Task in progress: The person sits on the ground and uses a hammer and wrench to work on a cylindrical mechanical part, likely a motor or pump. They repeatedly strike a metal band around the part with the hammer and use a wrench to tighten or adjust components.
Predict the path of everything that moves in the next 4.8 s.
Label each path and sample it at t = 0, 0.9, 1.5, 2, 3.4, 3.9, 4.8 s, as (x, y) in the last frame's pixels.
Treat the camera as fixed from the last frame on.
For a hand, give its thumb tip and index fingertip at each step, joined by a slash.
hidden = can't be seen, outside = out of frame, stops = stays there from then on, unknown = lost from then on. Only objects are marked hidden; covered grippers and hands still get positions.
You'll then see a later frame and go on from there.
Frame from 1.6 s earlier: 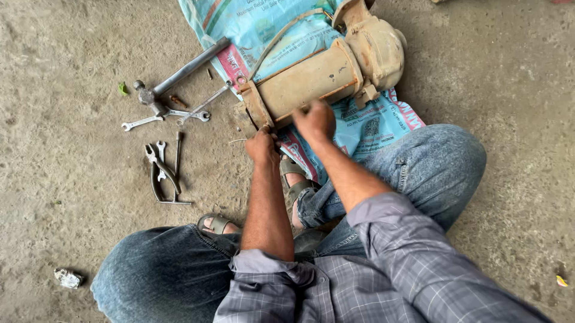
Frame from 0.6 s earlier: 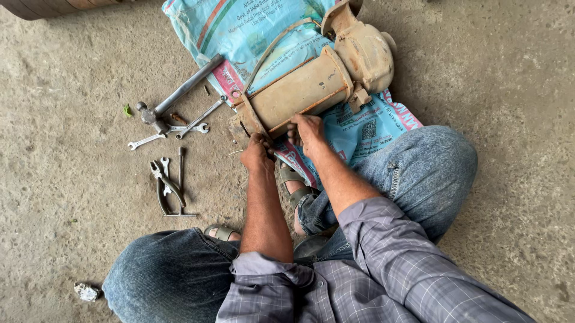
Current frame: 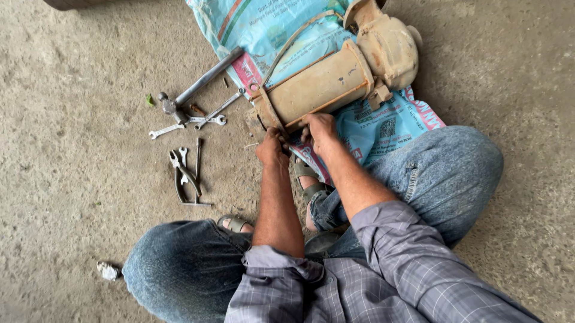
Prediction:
rusty beige cylindrical pump: (331, 83) (330, 83) (333, 84) (333, 83) (327, 81) (318, 84) (323, 83)
left hand: (275, 126)/(277, 131) (277, 124)/(281, 128) (281, 121)/(286, 128) (281, 121)/(287, 128) (280, 117)/(287, 127) (238, 134)/(245, 136) (294, 140)/(255, 131)
right hand: (298, 110)/(300, 118) (295, 110)/(296, 120) (296, 113)/(296, 117) (298, 110)/(299, 118) (296, 112)/(298, 119) (293, 84)/(298, 94) unknown

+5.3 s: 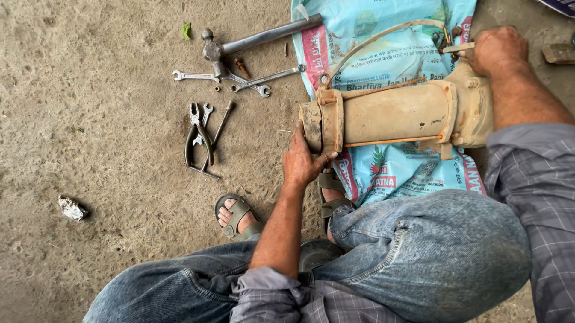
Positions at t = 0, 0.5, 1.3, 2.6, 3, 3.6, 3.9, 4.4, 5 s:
rusty beige cylindrical pump: (402, 113) (403, 138) (402, 172) (396, 187) (394, 154) (409, 102) (413, 84) (400, 109) (377, 137)
left hand: (335, 157)/(296, 120) (321, 155)/(297, 119) (293, 163)/(293, 141) (304, 143)/(307, 147) (265, 169)/(286, 164) (265, 102)/(285, 102) (288, 11)/(302, 26) (302, 61)/(281, 38) (276, 125)/(269, 116)
right hand: (450, 55)/(478, 39) (472, 89)/(494, 87) (479, 191)/(499, 185) (534, 207)/(517, 215) (523, 119)/(526, 131) (518, 44)/(511, 67) (534, 64)/(510, 90) (527, 143)/(490, 147) (452, 190)/(440, 196)

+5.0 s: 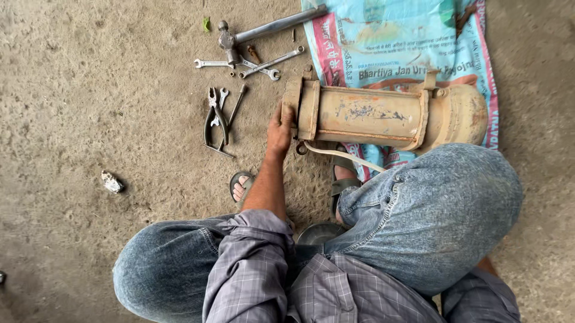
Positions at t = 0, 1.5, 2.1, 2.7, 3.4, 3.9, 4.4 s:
rusty beige cylindrical pump: (385, 115) (373, 128) (382, 122) (383, 123) (374, 125) (375, 125) (379, 125)
long steel ring spanner: (272, 62) (320, 84) (304, 144) (297, 147) (528, 132) (472, 149) (425, 156)
left hand: (286, 106)/(281, 101) (293, 117)/(298, 118) (302, 130)/(303, 138) (300, 134)/(298, 139) (297, 135)/(301, 144) stops
right hand: (472, 172)/(460, 181) (299, 91)/(301, 89) (298, 187)/(301, 184) (292, 194)/(293, 192) (534, 138)/(510, 139) (504, 135)/(481, 149) (455, 154)/(441, 167)

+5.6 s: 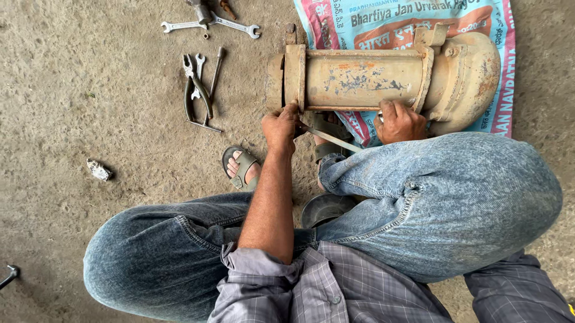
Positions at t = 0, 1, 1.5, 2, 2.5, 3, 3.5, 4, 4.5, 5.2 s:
left hand: (294, 104)/(296, 113) (292, 104)/(294, 111) (290, 104)/(293, 111) (290, 102)/(294, 112) (289, 104)/(293, 113) (291, 104)/(293, 112) (292, 105)/(296, 110) (293, 103)/(297, 110) (292, 103)/(295, 111) (285, 103)/(285, 108)
right hand: (377, 118)/(383, 105) (365, 115)/(370, 104) (364, 117)/(369, 111) (364, 115)/(369, 112) (364, 115)/(369, 106) (367, 110)/(372, 113) (365, 116)/(367, 105) (364, 112)/(370, 105) (361, 114)/(366, 106) (357, 116)/(363, 106)

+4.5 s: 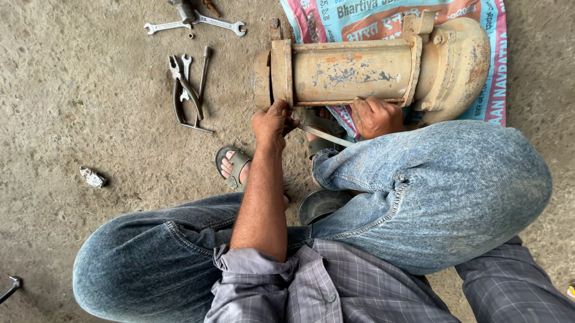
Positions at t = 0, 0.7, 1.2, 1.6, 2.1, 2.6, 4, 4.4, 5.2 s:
rusty beige cylindrical pump: (370, 72) (369, 71) (372, 72) (377, 74) (375, 74) (382, 74) stops
long steel ring spanner: hidden hidden (395, 100) (351, 18) outside (419, 15) hidden hidden hidden
left hand: (283, 100)/(286, 107) (276, 100)/(276, 105) (235, 53)/(238, 61) (289, 58)/(288, 46) (291, 53)/(289, 44) (296, 51)/(294, 44) (298, 52)/(296, 45) (298, 52)/(296, 46) (252, 35)/(253, 34)
right hand: (353, 107)/(357, 99) (349, 109)/(355, 99) (378, 95)/(384, 92) outside outside (337, 42)/(335, 41) (317, 55)/(321, 43) (321, 52)/(324, 43) (324, 52)/(327, 43)

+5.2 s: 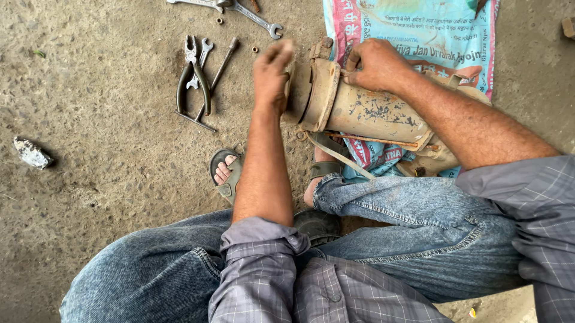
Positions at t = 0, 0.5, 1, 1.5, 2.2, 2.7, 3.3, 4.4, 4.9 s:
long steel ring spanner: hidden hidden (437, 64) (428, 57) (415, 58) (388, 54) (354, 49) stops
left hand: (291, 44)/(286, 41) (262, 68)/(258, 63) (300, 69)/(280, 76) (302, 57)/(278, 75) (323, 90)/(294, 61) (313, 90)/(292, 64) (331, 25)/outside outside (157, 174)/(136, 170)
right hand: (349, 80)/(352, 72) (359, 85)/(359, 74) (363, 61)/(363, 52) (356, 71)/(355, 55) (345, 99)/(333, 59) (362, 28)/(368, 14) (451, 149)/(477, 141) unknown

